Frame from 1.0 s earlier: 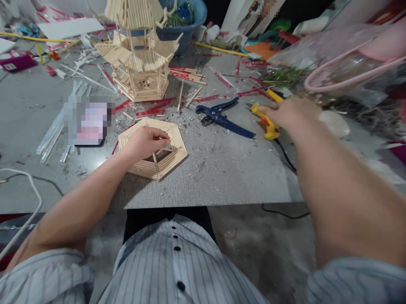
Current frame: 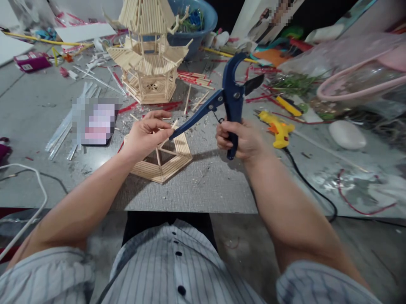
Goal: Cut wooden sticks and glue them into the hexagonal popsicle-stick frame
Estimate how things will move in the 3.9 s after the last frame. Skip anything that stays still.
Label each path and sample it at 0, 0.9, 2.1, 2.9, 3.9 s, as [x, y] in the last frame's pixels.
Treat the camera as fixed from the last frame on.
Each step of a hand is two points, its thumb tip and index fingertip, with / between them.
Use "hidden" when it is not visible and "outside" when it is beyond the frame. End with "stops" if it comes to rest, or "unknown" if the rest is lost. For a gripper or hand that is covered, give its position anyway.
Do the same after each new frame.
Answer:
blue pipe cutter: [231, 97] [221, 110] [207, 125] [194, 138] [192, 137]
short wooden stick: [174, 125] [168, 118] [176, 130] [180, 136] [180, 135]
left hand: [172, 134]/[172, 132] [169, 124]/[167, 128] [180, 133]/[174, 137] [186, 138]/[176, 144] [177, 140]/[175, 148]
right hand: [217, 126]/[227, 129] [211, 137]/[202, 125] [212, 141]/[206, 116] [203, 151]/[193, 133] [200, 151]/[194, 137]

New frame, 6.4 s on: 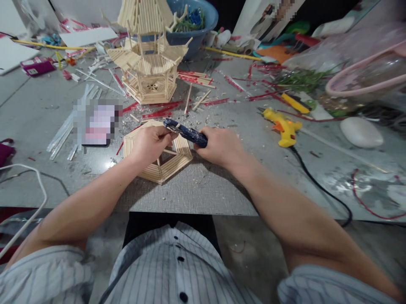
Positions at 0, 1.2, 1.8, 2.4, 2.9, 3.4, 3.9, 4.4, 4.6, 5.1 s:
blue pipe cutter: [187, 133] [198, 126] [199, 128] [198, 128] [198, 128] [204, 132] [202, 131] [206, 122] [201, 126] [197, 130]
short wooden stick: [171, 134] [171, 152] [172, 154] [173, 154] [172, 133] [175, 135] [186, 141] [177, 123] [179, 127] [180, 130]
left hand: [172, 135]/[170, 144] [172, 153]/[167, 158] [174, 155]/[169, 160] [174, 157]/[169, 161] [172, 137]/[172, 135] [171, 129]/[165, 129] [180, 149]/[182, 148] [169, 131]/[169, 133] [172, 135]/[171, 136] [172, 137]/[170, 139]
right hand: [196, 144]/[198, 140] [196, 139]/[208, 129] [197, 140]/[207, 127] [196, 141]/[207, 128] [204, 142]/[199, 121] [193, 143]/[198, 129] [192, 142]/[197, 129] [196, 137]/[204, 117] [196, 138]/[199, 120] [196, 142]/[198, 126]

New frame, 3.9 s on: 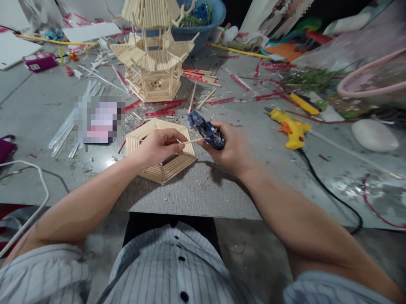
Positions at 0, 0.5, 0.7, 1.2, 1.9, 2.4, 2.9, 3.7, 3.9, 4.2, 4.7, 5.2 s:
blue pipe cutter: [207, 131] [211, 121] [206, 125] [201, 130] [201, 131] [201, 131] [201, 131] [209, 120] [207, 122] [207, 123] [205, 126] [204, 127]
short wooden stick: [190, 141] [181, 122] [183, 126] [184, 129] [183, 131] [182, 132] [181, 133] [182, 132] [177, 139] [176, 153] stops
left hand: [183, 148]/[185, 147] [173, 130]/[172, 132] [175, 134]/[174, 136] [175, 136]/[174, 138] [176, 136]/[177, 140] [177, 137]/[177, 142] [177, 137]/[176, 143] [177, 138]/[174, 147] [174, 144]/[176, 147] [174, 152]/[169, 159] [171, 158]/[173, 159] [174, 157]/[172, 160]
right hand: [196, 142]/[201, 128] [200, 136]/[209, 116] [200, 138]/[204, 119] [200, 142]/[202, 125] [202, 143]/[202, 129] [204, 145]/[203, 135] [203, 145]/[205, 138] [209, 133]/[212, 122] [206, 135]/[210, 124] [207, 136]/[211, 123] [206, 139]/[210, 126] [205, 140]/[209, 125]

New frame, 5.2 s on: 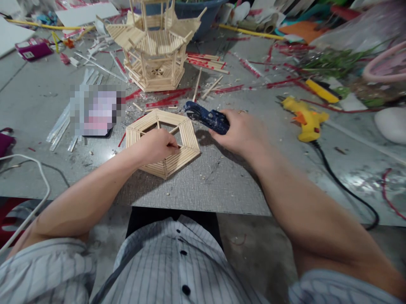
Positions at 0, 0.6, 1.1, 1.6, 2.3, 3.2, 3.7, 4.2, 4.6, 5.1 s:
blue pipe cutter: [208, 117] [208, 118] [208, 118] [207, 119] [204, 123] [201, 127] stops
short wooden stick: [177, 147] [176, 146] [176, 145] [176, 146] [184, 123] [184, 127] [183, 127] [183, 126] [180, 127] [180, 128]
left hand: [176, 150]/[174, 153] [174, 149]/[174, 153] [173, 150]/[174, 154] [173, 150]/[175, 154] [179, 130]/[178, 131] [176, 130]/[168, 137] [175, 132]/[168, 138] [176, 132]/[171, 137] [178, 132]/[175, 136] [179, 132]/[177, 137]
right hand: [210, 131]/[214, 116] [210, 132]/[214, 116] [209, 131]/[212, 117] [209, 132]/[212, 118] [209, 136]/[205, 116] [208, 139]/[204, 121] [207, 140]/[204, 122] [206, 141]/[204, 124] [207, 141]/[206, 129] [207, 141]/[208, 133]

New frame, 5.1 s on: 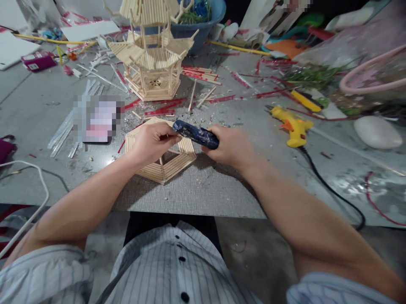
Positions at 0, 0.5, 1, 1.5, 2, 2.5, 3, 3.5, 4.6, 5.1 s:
blue pipe cutter: [197, 134] [198, 128] [199, 131] [196, 133] [196, 134] [197, 128] [204, 125] [202, 128] stops
short wooden stick: [177, 135] [179, 131] [181, 131] [180, 133] [178, 133] [179, 131] [174, 150] stops
left hand: [177, 139]/[175, 144] [176, 136]/[178, 140] [177, 135]/[177, 143] [176, 135]/[172, 145] [176, 136]/[174, 145] [177, 136]/[178, 142] [172, 151]/[170, 157] [173, 156]/[170, 160] stops
right hand: [203, 147]/[204, 140] [204, 141]/[206, 137] [204, 143]/[201, 127] [203, 145]/[200, 131] [204, 146]/[204, 134] [204, 140]/[206, 137] [207, 138]/[211, 128] [206, 139]/[210, 130] stops

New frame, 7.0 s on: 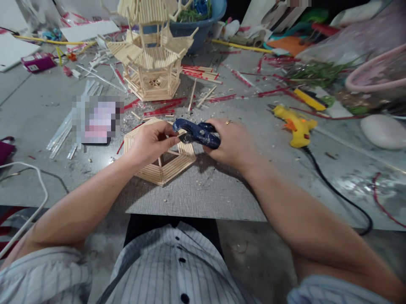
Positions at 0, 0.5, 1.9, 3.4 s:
right hand: [205, 144]/[201, 127] [204, 147]/[200, 130] [204, 147]/[201, 132] [202, 145]/[206, 141]

